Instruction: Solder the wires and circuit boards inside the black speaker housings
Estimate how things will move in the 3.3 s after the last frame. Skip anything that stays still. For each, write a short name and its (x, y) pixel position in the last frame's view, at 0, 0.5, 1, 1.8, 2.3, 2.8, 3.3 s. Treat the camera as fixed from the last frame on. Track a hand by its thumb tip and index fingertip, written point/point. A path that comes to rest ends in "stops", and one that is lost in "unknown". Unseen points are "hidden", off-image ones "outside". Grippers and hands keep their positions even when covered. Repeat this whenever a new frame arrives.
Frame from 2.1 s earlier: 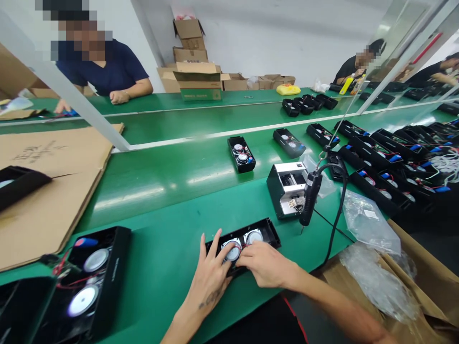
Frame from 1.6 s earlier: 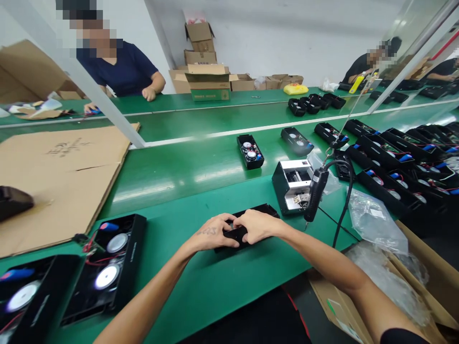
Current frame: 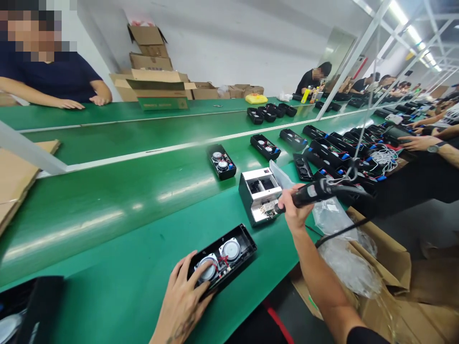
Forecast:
black corded electric screwdriver: (305, 196) (306, 197) (280, 188) (266, 237) (253, 241) (262, 243) (279, 187)
right hand: (283, 189)/(292, 190) (282, 196)/(291, 190) (263, 197)/(271, 196) (239, 244)/(247, 231) (227, 251)/(234, 242) (245, 237)/(253, 227) (261, 196)/(269, 193)

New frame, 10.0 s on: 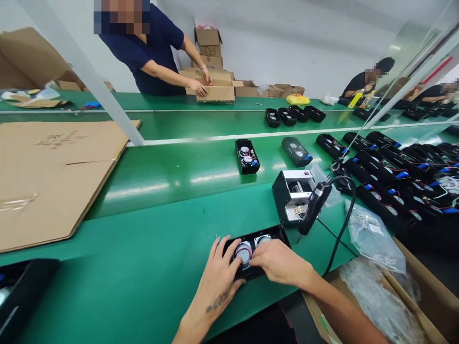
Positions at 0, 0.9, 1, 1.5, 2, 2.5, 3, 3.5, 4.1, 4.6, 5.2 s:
black speaker housing with two drivers: (255, 252) (257, 237) (256, 238) (258, 239) (259, 238) (256, 251) (255, 243) (254, 240) (254, 242) (253, 242) (250, 241)
black corded electric screwdriver: (314, 207) (314, 207) (314, 207) (314, 207) (314, 207) (316, 206) (359, 211) (318, 207) (290, 247) (296, 244) (304, 241)
left hand: (239, 277)/(244, 260) (246, 265)/(245, 259) (247, 261)/(243, 255) (247, 260)/(244, 257) (246, 256)/(243, 254) (246, 270)/(243, 269) (245, 260)/(244, 261) (246, 258)/(245, 257) (251, 262)/(251, 256) (248, 258)/(253, 252) (241, 259)/(245, 257)
right hand: (260, 263)/(251, 270) (254, 259)/(244, 252) (251, 258)/(243, 248) (249, 256)/(244, 249) (247, 254)/(244, 246) (315, 210)/(323, 200) (331, 202)/(338, 200) (299, 211)/(306, 203) (255, 252)/(262, 240) unknown

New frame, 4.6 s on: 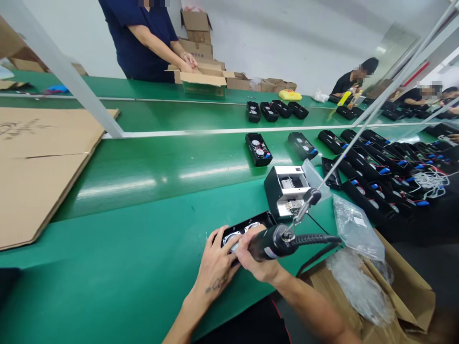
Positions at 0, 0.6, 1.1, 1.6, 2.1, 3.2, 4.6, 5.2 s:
black speaker housing with two drivers: (244, 239) (240, 238) (233, 245) (233, 245) (233, 245) (233, 246) (231, 250) (232, 250)
black corded electric screwdriver: (286, 241) (293, 237) (319, 190) (313, 230) (340, 213) (316, 233) hidden (304, 204)
left hand: (239, 255)/(244, 249) (232, 257)/(235, 255) (240, 266)/(236, 255) (244, 259)/(241, 259) (243, 258)/(241, 257) (244, 258)/(240, 259) (208, 250)/(211, 239) (217, 235)/(221, 232)

